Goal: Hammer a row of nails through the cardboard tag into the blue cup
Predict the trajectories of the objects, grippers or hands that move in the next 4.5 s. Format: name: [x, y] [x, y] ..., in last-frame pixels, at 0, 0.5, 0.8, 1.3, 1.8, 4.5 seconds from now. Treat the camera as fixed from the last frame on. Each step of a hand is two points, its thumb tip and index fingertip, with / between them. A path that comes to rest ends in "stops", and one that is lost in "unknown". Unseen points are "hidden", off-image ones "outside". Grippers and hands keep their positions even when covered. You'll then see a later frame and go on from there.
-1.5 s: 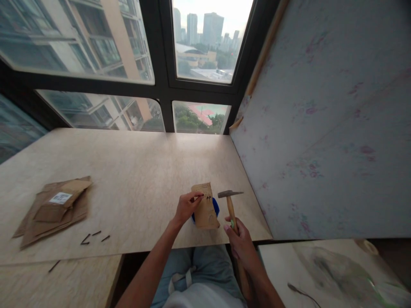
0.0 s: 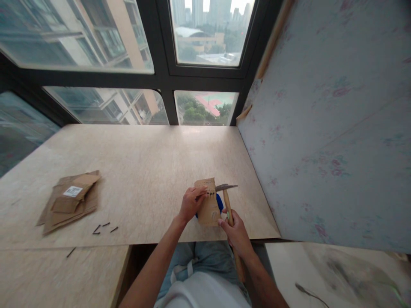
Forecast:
small dark nail: [71, 252] [71, 252] [71, 252] [71, 252] [71, 252] [152, 206]
left hand: [205, 194]/[206, 188] [206, 194]/[207, 189] [205, 194]/[207, 189] [206, 195]/[208, 189] [206, 195]/[208, 188] [151, 207]/[151, 202]
right hand: [220, 219]/[222, 214] [231, 214]/[225, 213] [226, 215]/[222, 217] stops

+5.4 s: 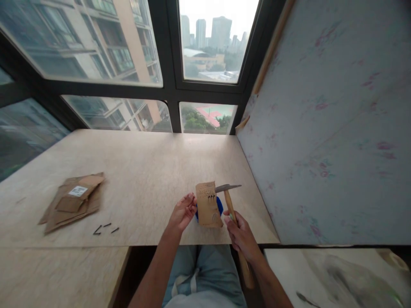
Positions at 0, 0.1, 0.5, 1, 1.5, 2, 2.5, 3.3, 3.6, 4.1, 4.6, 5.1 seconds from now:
wooden-handled hammer: [231, 210] [231, 209] [235, 208] [232, 212] [232, 212] [232, 212] [231, 211] [229, 211] [227, 211] [222, 212] [220, 212] [226, 210]
small dark nail: [192, 202] [193, 202] [198, 197] [198, 195] [205, 195] stops
left hand: [193, 195]/[192, 196] [192, 195]/[191, 196] [197, 193]/[196, 193] [198, 195]/[196, 192] [203, 196]/[204, 190] stops
right hand: [225, 216]/[224, 215] [226, 216]/[224, 216] [230, 215]/[228, 215] [226, 218]/[224, 217] [226, 217]/[225, 217] [226, 216]/[225, 216] [225, 216]/[224, 216] [224, 218]/[222, 217] [225, 216]/[220, 214] [220, 217]/[216, 219] [219, 216]/[218, 222] [223, 215]/[221, 220]

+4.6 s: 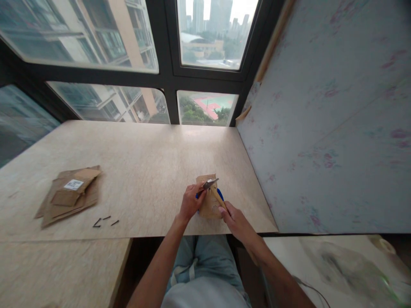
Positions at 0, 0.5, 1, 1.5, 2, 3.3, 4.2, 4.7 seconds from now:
wooden-handled hammer: [222, 204] [227, 202] [233, 207] [230, 205] [230, 206] [230, 207] [241, 215] [229, 223]
left hand: [204, 191]/[205, 183] [204, 191]/[206, 184] [208, 194]/[207, 183] [210, 191]/[209, 184] [210, 189]/[211, 188] [212, 189]/[212, 188] [128, 221]/[124, 216] [96, 232]/[100, 228]
right hand: [220, 208]/[219, 213] [224, 207]/[222, 212] [226, 212]/[225, 212] [218, 208]/[224, 208] [218, 209]/[223, 209] [218, 209]/[223, 208] [227, 216]/[232, 216] [213, 226]/[220, 226]

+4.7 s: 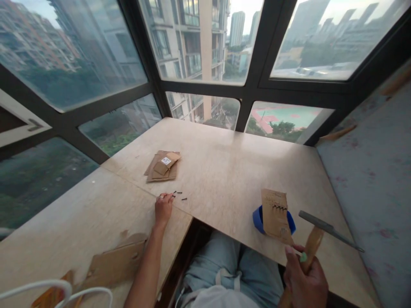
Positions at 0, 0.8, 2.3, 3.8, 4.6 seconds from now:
wooden-handled hammer: [310, 252] [300, 246] [319, 251] [293, 225] [298, 228]
small dark nail: [172, 197] [230, 196] [270, 201] stops
left hand: [172, 198]/[174, 197] [232, 195]/[231, 195] [270, 201]/[270, 196] stops
right hand: [286, 245]/[291, 250] [284, 244]/[284, 244] [304, 249]/[302, 251] [294, 231]/[289, 236] [296, 231]/[288, 233]

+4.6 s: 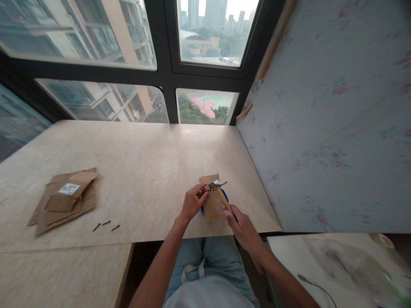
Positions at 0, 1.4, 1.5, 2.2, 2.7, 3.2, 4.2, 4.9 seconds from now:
wooden-handled hammer: [227, 206] [226, 206] [231, 206] [233, 208] [233, 209] [234, 208] [250, 216] [220, 223]
left hand: [207, 193]/[208, 185] [206, 193]/[209, 188] [206, 193]/[209, 188] [210, 194]/[212, 190] [212, 191]/[214, 191] [213, 192]/[214, 189] [149, 210]/[147, 206] [113, 232]/[116, 229]
right hand: [225, 210]/[222, 214] [225, 211]/[223, 215] [229, 210]/[225, 213] [225, 212]/[227, 210] [225, 211]/[226, 209] [225, 210]/[227, 209] [242, 217]/[241, 217] [212, 238]/[213, 228]

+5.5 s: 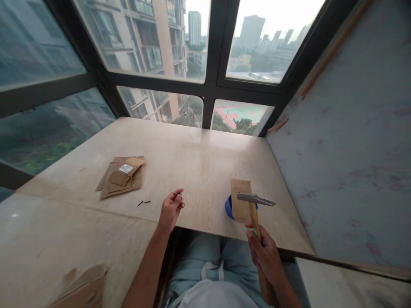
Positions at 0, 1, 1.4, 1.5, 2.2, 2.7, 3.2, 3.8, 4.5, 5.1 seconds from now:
wooden-handled hammer: [256, 223] [283, 228] [281, 227] [281, 228] [280, 228] [274, 211] [257, 210] [254, 209] [256, 210] [265, 214]
small dark nail: [181, 193] [234, 190] stops
left hand: [181, 195]/[182, 191] [236, 190]/[236, 188] [236, 191]/[236, 189] [236, 191]/[236, 189] [236, 192]/[238, 191] [235, 192]/[236, 186] [235, 192]/[235, 187] [235, 192]/[236, 189] [235, 193]/[234, 189] [237, 194]/[239, 191]
right hand: [249, 230]/[246, 227] [275, 231]/[271, 230] [274, 230]/[271, 230] [274, 231]/[270, 230] [273, 231]/[269, 231] [268, 214]/[262, 213] [255, 213]/[250, 213] [253, 213]/[249, 214] [254, 214]/[250, 216] [253, 212]/[259, 211]

